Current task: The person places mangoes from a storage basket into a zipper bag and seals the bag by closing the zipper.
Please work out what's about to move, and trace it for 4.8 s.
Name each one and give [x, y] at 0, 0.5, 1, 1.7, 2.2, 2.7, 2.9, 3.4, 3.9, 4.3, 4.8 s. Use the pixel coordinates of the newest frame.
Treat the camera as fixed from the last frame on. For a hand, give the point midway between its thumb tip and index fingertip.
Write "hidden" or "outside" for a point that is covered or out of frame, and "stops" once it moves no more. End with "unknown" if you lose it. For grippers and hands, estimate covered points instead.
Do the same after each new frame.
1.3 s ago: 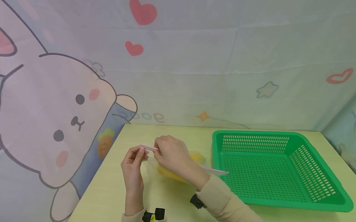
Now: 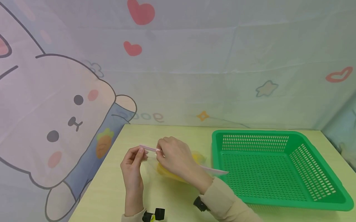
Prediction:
right hand: [160, 149] [161, 150] [163, 150] [165, 151] [166, 151] [167, 151] [168, 151] [169, 152] [169, 152] [171, 152] [173, 153]

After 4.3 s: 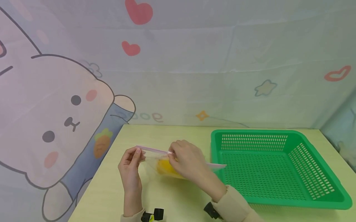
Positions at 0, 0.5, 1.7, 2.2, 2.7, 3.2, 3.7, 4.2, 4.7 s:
right hand: [170, 152] [172, 153] [175, 154] [176, 154] [178, 155] [180, 155] [181, 156] [183, 156] [186, 157]

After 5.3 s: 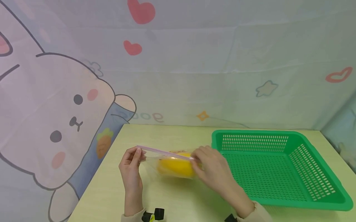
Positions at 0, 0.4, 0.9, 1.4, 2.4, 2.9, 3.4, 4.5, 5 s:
right hand: [190, 157] [192, 158] [194, 159] [197, 159] [200, 160] [202, 161] [204, 161] [207, 162] [209, 161]

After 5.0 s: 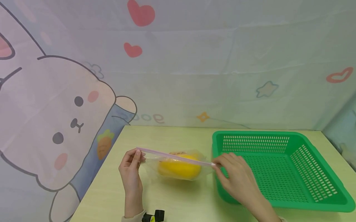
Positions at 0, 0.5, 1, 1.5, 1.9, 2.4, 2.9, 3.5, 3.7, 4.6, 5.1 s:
left hand: [141, 147] [141, 147] [141, 147] [141, 147] [142, 147] [142, 150] [140, 157] [148, 163] [151, 163] [159, 168] [156, 172]
right hand: [210, 162] [212, 163] [214, 163] [215, 163] [216, 162] [215, 158] [208, 154] [211, 152] [210, 155] [189, 162] [189, 163]

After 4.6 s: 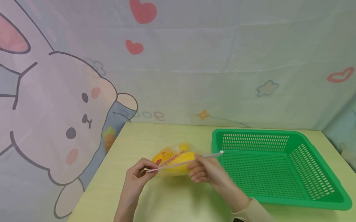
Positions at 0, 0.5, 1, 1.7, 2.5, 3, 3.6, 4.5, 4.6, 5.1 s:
clear zipper bag of yellow mangoes: [176, 160] [176, 160] [176, 160] [178, 162] [177, 164] [175, 164] [173, 165] [172, 167] stops
left hand: [159, 164] [156, 168] [153, 154] [161, 150] [160, 156] [157, 160] [156, 167] [155, 178] [155, 179] [157, 183]
right hand: [189, 158] [189, 160] [190, 162] [195, 164] [198, 160] [195, 156] [192, 153] [189, 146] [186, 144] [184, 140]

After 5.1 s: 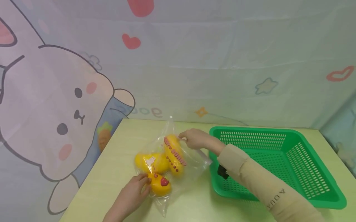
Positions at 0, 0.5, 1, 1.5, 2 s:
left hand: [153, 181] [156, 185] [162, 189] [170, 187] [171, 183]
right hand: [180, 138] [179, 135] [176, 130] [173, 132] [175, 135]

